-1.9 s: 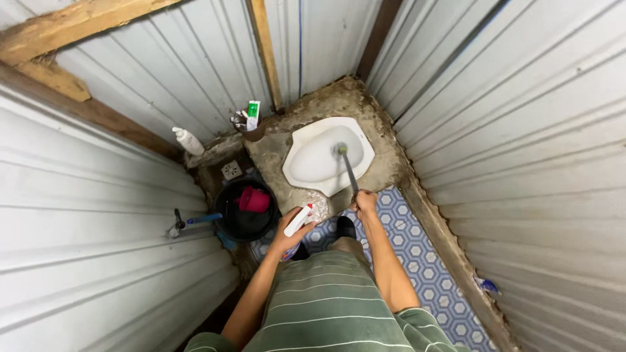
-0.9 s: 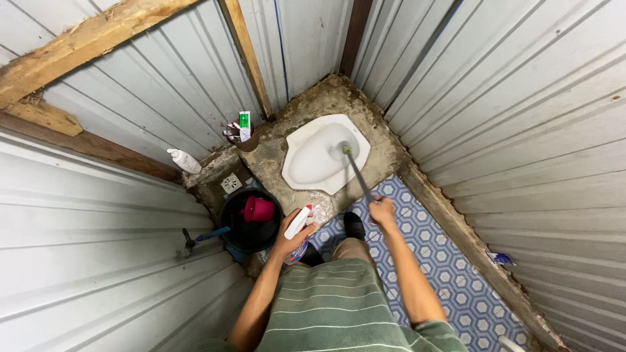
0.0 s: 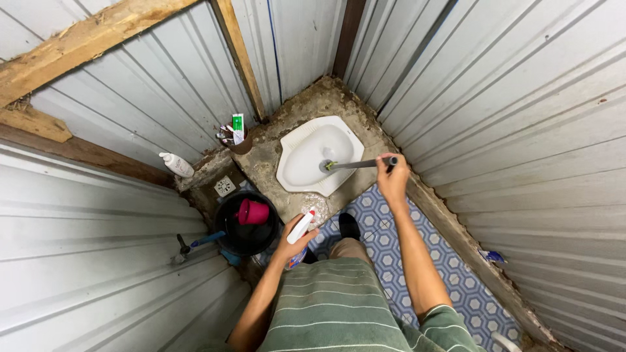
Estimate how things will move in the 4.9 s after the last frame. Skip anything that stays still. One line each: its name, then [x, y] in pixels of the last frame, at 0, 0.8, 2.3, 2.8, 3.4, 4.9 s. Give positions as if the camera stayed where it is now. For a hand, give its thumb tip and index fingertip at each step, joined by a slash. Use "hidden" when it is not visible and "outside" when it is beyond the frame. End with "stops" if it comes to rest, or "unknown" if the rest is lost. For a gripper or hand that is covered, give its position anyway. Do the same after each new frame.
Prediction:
long grey-handled toilet brush: [359, 164] [321, 187] [309, 192] [308, 193] [306, 214] [324, 199]
clear spray bottle with white and red trigger: [300, 234] [277, 242] [275, 250] [273, 253] [273, 254] [293, 236]
left hand: [318, 232]/[313, 223] [294, 238]/[289, 229] [294, 245]/[288, 237] [292, 247]/[287, 238] [291, 246]/[286, 237] [310, 227]/[303, 219]
right hand: [378, 155]/[384, 155] [337, 207]/[336, 200] [324, 219]/[324, 211] [319, 221]/[318, 214] [324, 235]/[323, 227] [341, 230]/[339, 221]

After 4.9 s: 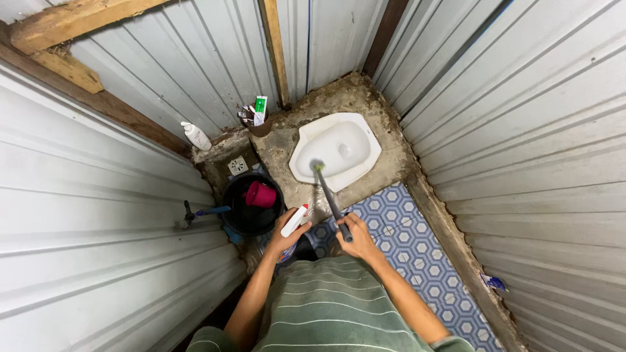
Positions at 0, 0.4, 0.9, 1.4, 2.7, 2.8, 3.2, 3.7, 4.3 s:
long grey-handled toilet brush: [330, 198] [340, 190] [355, 145] [371, 131] [379, 171] [381, 163] [396, 133] [407, 111] [409, 94]
clear spray bottle with white and red trigger: [292, 229] [300, 218] [320, 182] [334, 176] [377, 236] [381, 236] [401, 206] [423, 184] [421, 181]
left hand: [310, 223]/[306, 214] [318, 214]/[314, 204] [337, 176]/[332, 169] [350, 166]/[342, 162] [393, 227]/[384, 222] [396, 226]/[388, 221] [413, 193]/[400, 188] [431, 168]/[420, 168] [430, 166]/[418, 167]
right hand: [340, 233]/[340, 223] [350, 218]/[350, 210] [374, 169]/[372, 162] [392, 152]/[389, 145] [403, 182]/[399, 178] [404, 174]/[400, 170] [423, 140]/[417, 138] [431, 104]/[425, 104] [437, 77]/[438, 68]

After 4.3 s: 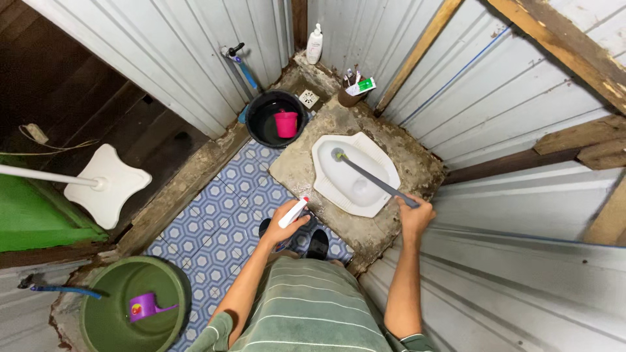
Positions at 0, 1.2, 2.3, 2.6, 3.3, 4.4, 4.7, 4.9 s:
long grey-handled toilet brush: [375, 180] [338, 191] [332, 204] [331, 200] [324, 197] [346, 198] [343, 196] [345, 188]
clear spray bottle with white and red trigger: [292, 216] [293, 219] [285, 223] [282, 221] [266, 210] [302, 215] stops
left hand: [309, 218]/[305, 209] [310, 222]/[307, 214] [303, 225]/[299, 217] [300, 224]/[297, 214] [280, 216]/[278, 207] [320, 214]/[316, 206] stops
right hand: [398, 198]/[408, 196] [339, 225]/[342, 224] [336, 231]/[338, 231] [331, 232]/[335, 233] [321, 227]/[325, 229] [347, 219]/[349, 221] stops

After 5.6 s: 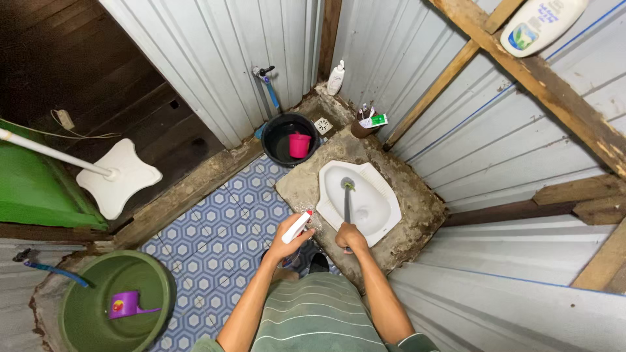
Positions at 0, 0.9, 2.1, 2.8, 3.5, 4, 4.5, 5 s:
clear spray bottle with white and red trigger: [295, 234] [280, 226] [303, 229] [298, 228] [296, 222] [296, 219] stops
left hand: [313, 231]/[309, 223] [299, 227]/[297, 218] [322, 228]/[317, 218] [318, 226]/[313, 217] [314, 222]/[311, 213] [314, 222]/[314, 212] [318, 221]/[316, 212] [318, 214]/[315, 203]

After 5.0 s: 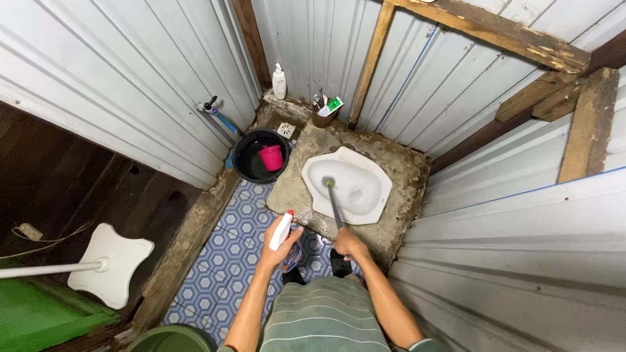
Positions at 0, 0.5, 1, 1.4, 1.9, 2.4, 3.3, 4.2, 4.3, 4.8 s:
long grey-handled toilet brush: [336, 213] [337, 215] [343, 207] [339, 208] [331, 206] [367, 205] [412, 227] [429, 234] [432, 233] [439, 237]
clear spray bottle with white and red trigger: [285, 240] [288, 242] [297, 233] [302, 227] [288, 231] [303, 231] [309, 221] [324, 222] [325, 220] [335, 212]
left hand: [301, 229]/[295, 220] [305, 233]/[299, 223] [314, 228]/[310, 219] [320, 224]/[316, 213] [304, 223]/[297, 210] [319, 227]/[316, 215] [326, 220]/[324, 209] [341, 222]/[341, 210] [342, 219]/[341, 206] [353, 216]/[348, 190]
right hand: [337, 244]/[341, 238] [345, 240]/[345, 242] [353, 234]/[347, 230] [343, 242]/[341, 236] [342, 241]/[335, 237] [374, 211]/[375, 211] [431, 218]/[424, 222] [450, 230]/[470, 246] [449, 232]/[473, 244] [324, 233]/[339, 201]

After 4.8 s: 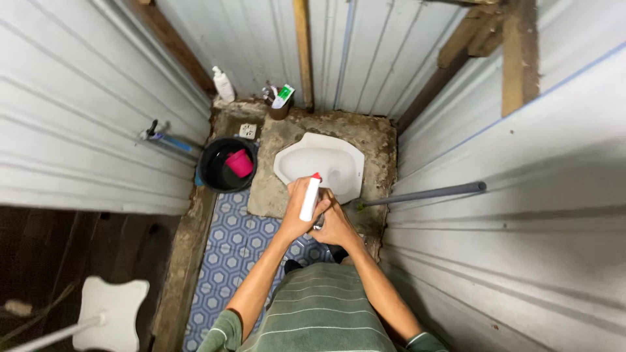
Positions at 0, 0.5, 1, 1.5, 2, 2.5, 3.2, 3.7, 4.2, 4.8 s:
long grey-handled toilet brush: [416, 196] [416, 196] [416, 196] [416, 196] [416, 196] [411, 197] [330, 200] [300, 215] [255, 230] [260, 227]
clear spray bottle with white and red trigger: [312, 204] [335, 199] [357, 198] [375, 203] [384, 226] [404, 245] [401, 224] [385, 199] [356, 213] [353, 218]
left hand: [329, 203]/[318, 180] [219, 255]/[162, 230] [196, 243]/[154, 218] [195, 307]/[157, 268] [337, 215]/[339, 205] [425, 206]/[431, 185] [324, 197]/[324, 197] [270, 207]/[275, 221] [230, 238]/[244, 250] [241, 241]/[251, 253]
right hand: [307, 227]/[313, 192] [322, 205]/[331, 193] [343, 201]/[359, 188] [361, 204]/[378, 192] [378, 224]/[399, 203] [400, 235]/[403, 231] [395, 215]/[397, 211] [379, 194]/[391, 168] [344, 202]/[340, 196] [339, 206]/[339, 204]

